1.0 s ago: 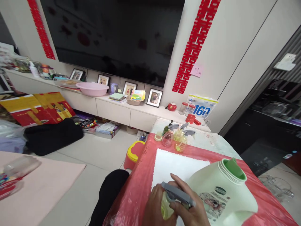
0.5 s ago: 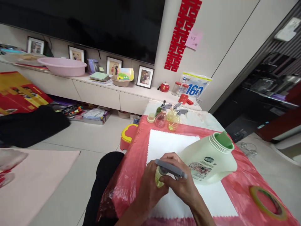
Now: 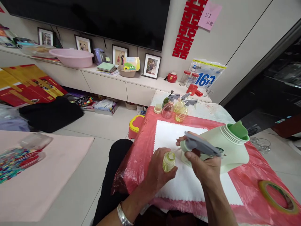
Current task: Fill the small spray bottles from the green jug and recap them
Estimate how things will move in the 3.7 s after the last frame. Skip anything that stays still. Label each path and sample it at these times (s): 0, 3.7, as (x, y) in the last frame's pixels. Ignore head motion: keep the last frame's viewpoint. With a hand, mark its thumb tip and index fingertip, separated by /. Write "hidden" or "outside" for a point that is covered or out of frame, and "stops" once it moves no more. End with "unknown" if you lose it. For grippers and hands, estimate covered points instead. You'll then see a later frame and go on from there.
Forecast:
small yellow spray bottle: (169, 162) (175, 148)
grey trigger spray head: (200, 145) (161, 135)
left hand: (174, 167)/(170, 152) (180, 156)/(173, 138)

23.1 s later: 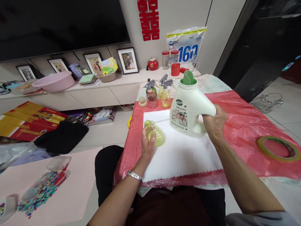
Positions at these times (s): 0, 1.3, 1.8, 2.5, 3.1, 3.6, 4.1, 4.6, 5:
grey trigger spray head: (148, 125) (148, 125) (148, 125) (148, 126) (139, 92) (172, 93) (156, 125) stops
right hand: (203, 112)/(204, 109) (206, 112)/(208, 111) (203, 114)/(208, 109) (148, 123)/(151, 119) (142, 99)/(142, 96) (165, 103)/(168, 94) (155, 127)/(154, 123) (154, 129)/(156, 128) (156, 128)/(155, 126)

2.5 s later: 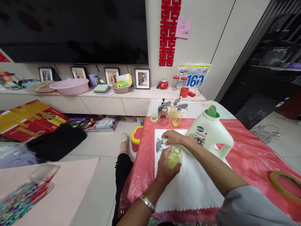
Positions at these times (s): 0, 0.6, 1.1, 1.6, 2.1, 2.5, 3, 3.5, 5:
grey trigger spray head: (161, 144) (167, 115) (207, 125) (178, 147) (176, 147) stops
right hand: (161, 141)/(163, 137) (167, 120)/(166, 117) (198, 131)/(196, 122) (178, 149)/(174, 144) (176, 151)/(175, 149) (177, 150)/(175, 147) (175, 153)/(175, 147) (177, 153)/(177, 148) (175, 154)/(175, 148)

